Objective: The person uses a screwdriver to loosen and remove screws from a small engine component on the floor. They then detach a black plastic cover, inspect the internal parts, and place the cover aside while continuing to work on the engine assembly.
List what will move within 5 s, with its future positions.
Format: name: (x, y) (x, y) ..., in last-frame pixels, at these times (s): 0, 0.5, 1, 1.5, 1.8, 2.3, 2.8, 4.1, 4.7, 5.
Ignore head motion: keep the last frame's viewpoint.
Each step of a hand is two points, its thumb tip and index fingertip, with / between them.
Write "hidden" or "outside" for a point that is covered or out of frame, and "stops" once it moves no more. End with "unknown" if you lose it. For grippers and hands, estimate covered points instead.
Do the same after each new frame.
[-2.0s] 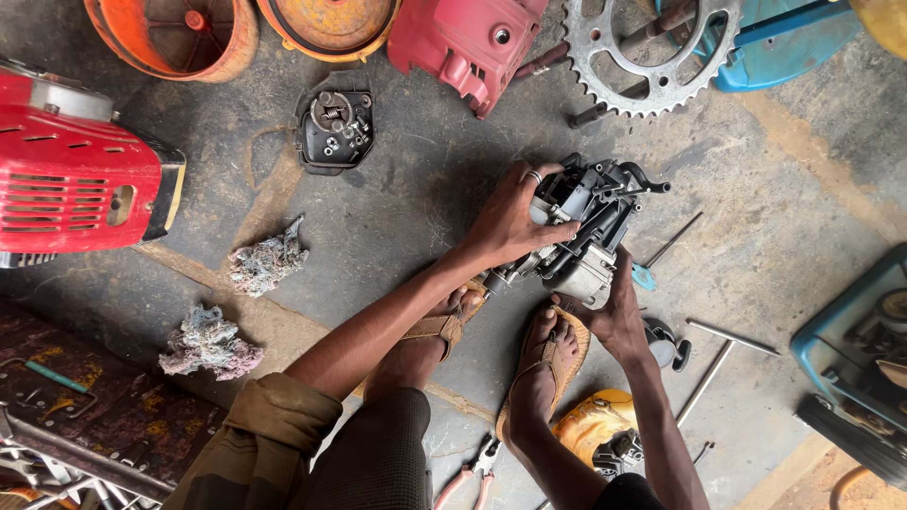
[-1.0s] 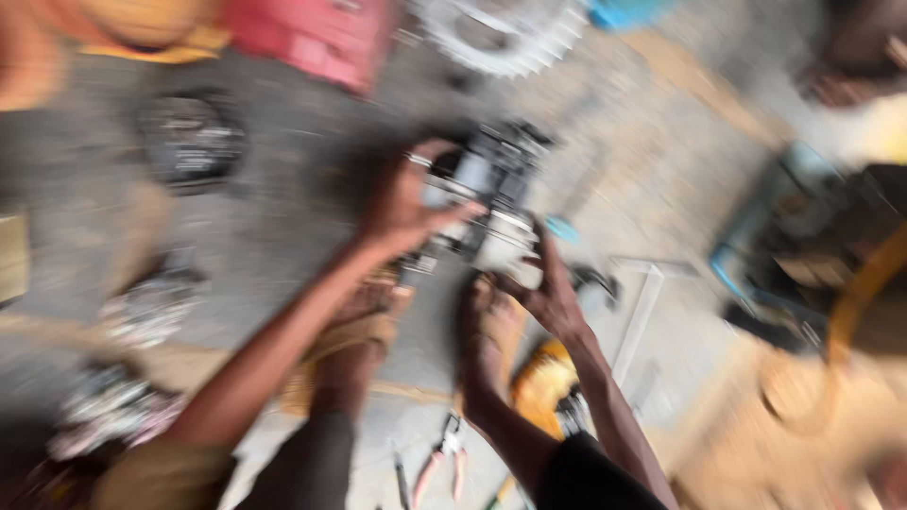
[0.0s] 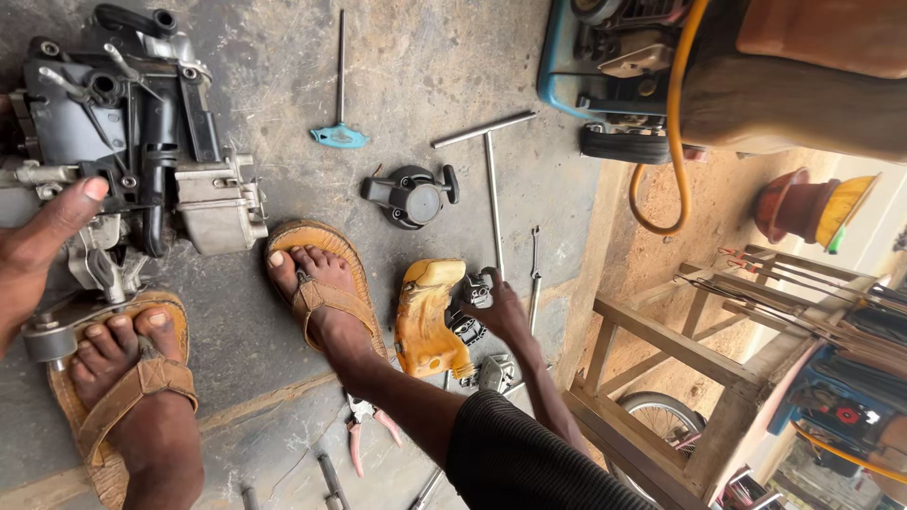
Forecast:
small engine block: (128, 156) (102, 169) (137, 200) stops
small metal carburetor: (479, 295) (494, 258) (290, 240) (6, 89) outside (14, 88) (73, 97) (92, 87) (88, 97) (88, 101)
left hand: (117, 180)/(110, 158) (87, 211)/outside (178, 271)/(157, 203) outside outside (5, 54)/(16, 41) (145, 160)/(41, 25) (167, 147)/(75, 32) (99, 125)/(60, 52) (78, 110)/(49, 58)
right hand: (463, 305)/(483, 272) (489, 268)/(488, 232) (318, 225)/(294, 178) (42, 86)/(49, 28) (32, 81)/(38, 25) (4, 70)/(22, 37) (152, 71)/(115, 51) (156, 89)/(121, 59) (119, 89)/(109, 55) (104, 82)/(106, 51)

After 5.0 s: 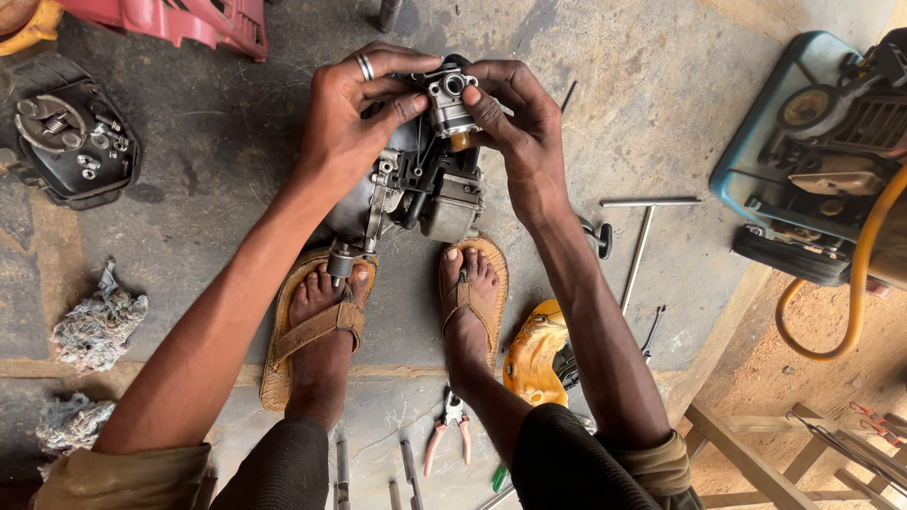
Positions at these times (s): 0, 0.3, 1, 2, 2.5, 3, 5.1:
black plastic air filter housing: (567, 367) (567, 367) (567, 367) (567, 367) (567, 367) (567, 367) (639, 283)
left hand: (425, 105)/(434, 70) (424, 104)/(431, 67) (422, 95)/(428, 69) (417, 99)/(419, 68) (463, 150)/(434, 62) (455, 147)/(423, 69) (402, 154)/(398, 129)
right hand: (470, 95)/(467, 73) (454, 89)/(445, 60) (456, 84)/(449, 72) (466, 67)/(464, 53) (481, 34)/(488, 28) unknown

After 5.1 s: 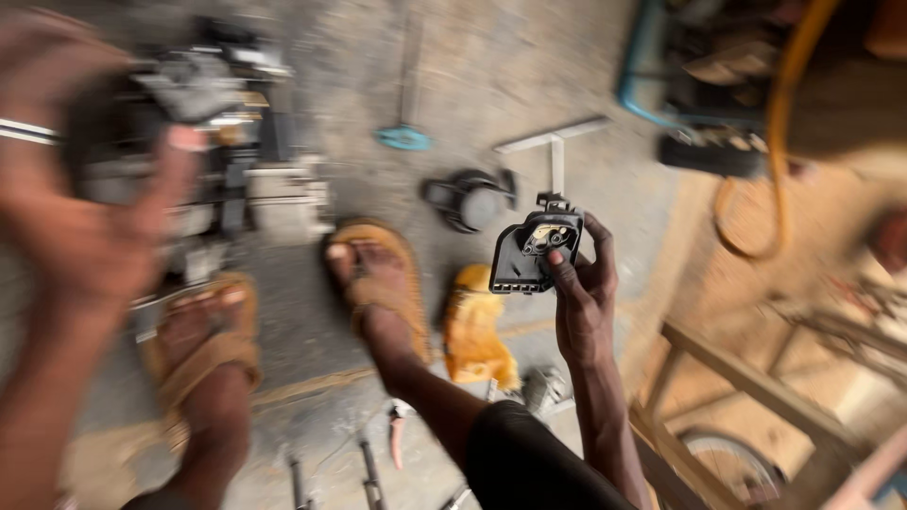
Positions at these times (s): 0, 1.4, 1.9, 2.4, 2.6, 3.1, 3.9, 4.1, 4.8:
black plastic air filter housing: (536, 249) (128, 96) (208, 70) (255, 94) (265, 91) (269, 94) (263, 85) (262, 83) (272, 96)
left hand: (154, 160)/(130, 129) (139, 139)/(68, 42) (287, 110)/(230, 14) (314, 153)/(251, 10) (313, 151)/(257, 13) (315, 142)/(263, 21) (321, 134)/(265, 13) (321, 133)/(263, 14) (310, 144)/(283, 28)
right hand: (552, 259)/(576, 218) (239, 85)/(256, 24) (298, 91)/(290, 37) (301, 87)/(290, 52) (300, 86)/(289, 54) (292, 93)/(282, 63) (298, 92)/(276, 40) (294, 84)/(273, 44) (289, 91)/(283, 58)

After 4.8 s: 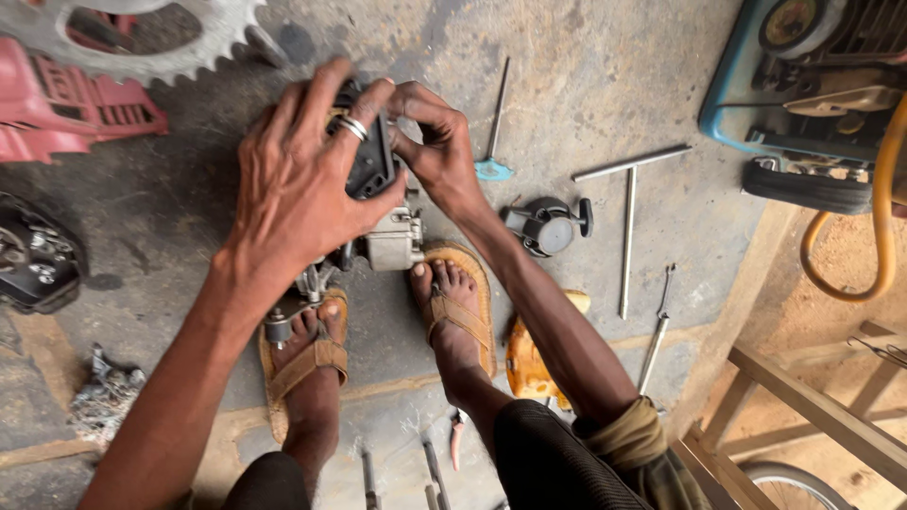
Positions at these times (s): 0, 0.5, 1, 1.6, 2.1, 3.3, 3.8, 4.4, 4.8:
black plastic air filter housing: (363, 142) (357, 140) (362, 139) (362, 138) (357, 136) (327, 136) (324, 138) (336, 127) (300, 137)
left hand: (392, 181)/(375, 85) (393, 179)/(378, 89) (392, 175)/(382, 88) (390, 173)/(378, 88) (389, 170)/(371, 89) (369, 172)/(327, 70) (365, 183)/(335, 85) (367, 173)/(296, 60) (341, 187)/(269, 94)
right hand: (375, 135)/(372, 107) (376, 139)/(370, 106) (388, 125)/(381, 99) (384, 138)/(381, 108) (386, 143)/(383, 108) (351, 128)/(334, 101) (351, 135)/(336, 96) (351, 122)/(342, 94) (347, 120)/(337, 92)

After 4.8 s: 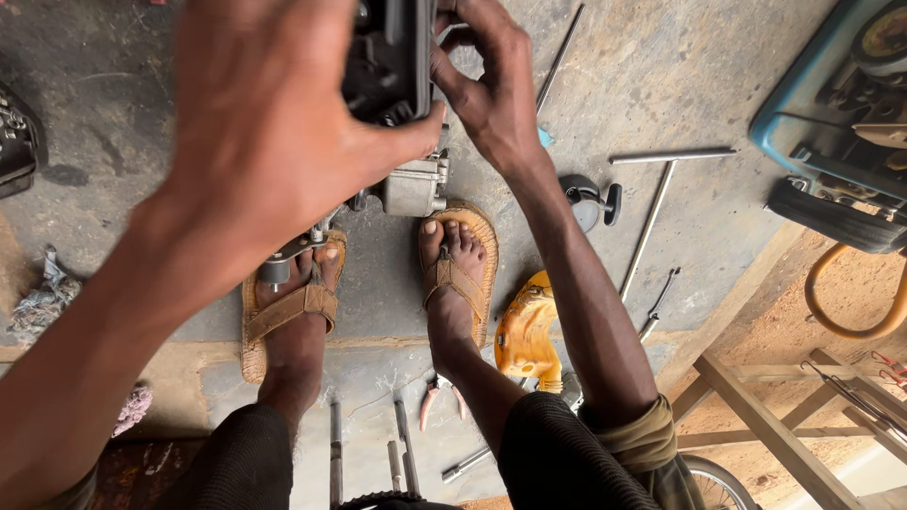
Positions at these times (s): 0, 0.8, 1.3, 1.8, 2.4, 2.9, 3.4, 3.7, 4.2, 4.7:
black plastic air filter housing: (387, 60) (327, 108) (403, 60) (409, 60) (407, 66) (371, 72) (383, 73) (430, 62) (420, 69) (417, 71)
left hand: (416, 134)/outside (385, 173)/(319, 12) (435, 121)/outside (444, 121)/outside (439, 148)/outside (327, 74)/(310, 2) (328, 60)/outside (448, 108)/(438, 16) (446, 104)/(435, 27) (441, 99)/(441, 24)
right hand: (419, 51)/(417, 13) (404, 58)/(407, 32) (422, 59)/(412, 30) (429, 57)/(419, 32) (455, 42)/(444, 20) (424, 48)/outside (458, 46)/(447, 4) (441, 75)/(429, 35) (426, 78)/(416, 44) (436, 62)/(420, 32)

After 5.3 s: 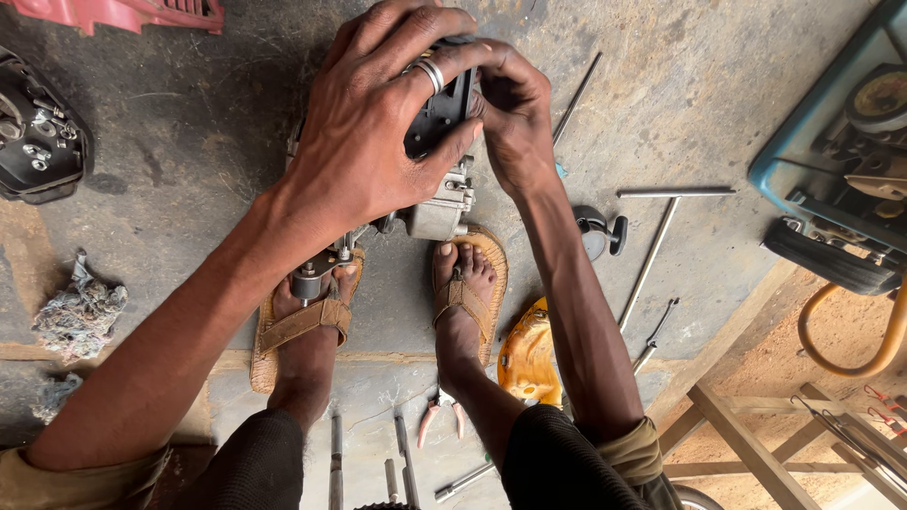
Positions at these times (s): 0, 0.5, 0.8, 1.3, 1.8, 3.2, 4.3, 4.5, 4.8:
black plastic air filter housing: (442, 102) (440, 100) (437, 103) (443, 100) (444, 105) (447, 102) (442, 110) (441, 121) (436, 107)
left hand: (467, 125)/(478, 55) (473, 132)/(467, 38) (474, 131)/(469, 32) (472, 132)/(466, 45) (469, 134)/(469, 51) (477, 137)/(467, 49) (470, 141)/(467, 57) (470, 147)/(467, 68) (467, 140)/(460, 48)
right hand: (458, 97)/(460, 67) (456, 81)/(448, 67) (452, 85)/(446, 76) (458, 100)/(451, 80) (478, 115)/(470, 57) (490, 76)/(465, 12) (477, 36)/(451, 19) (459, 49)/(446, 28) (470, 75)/(443, 24)

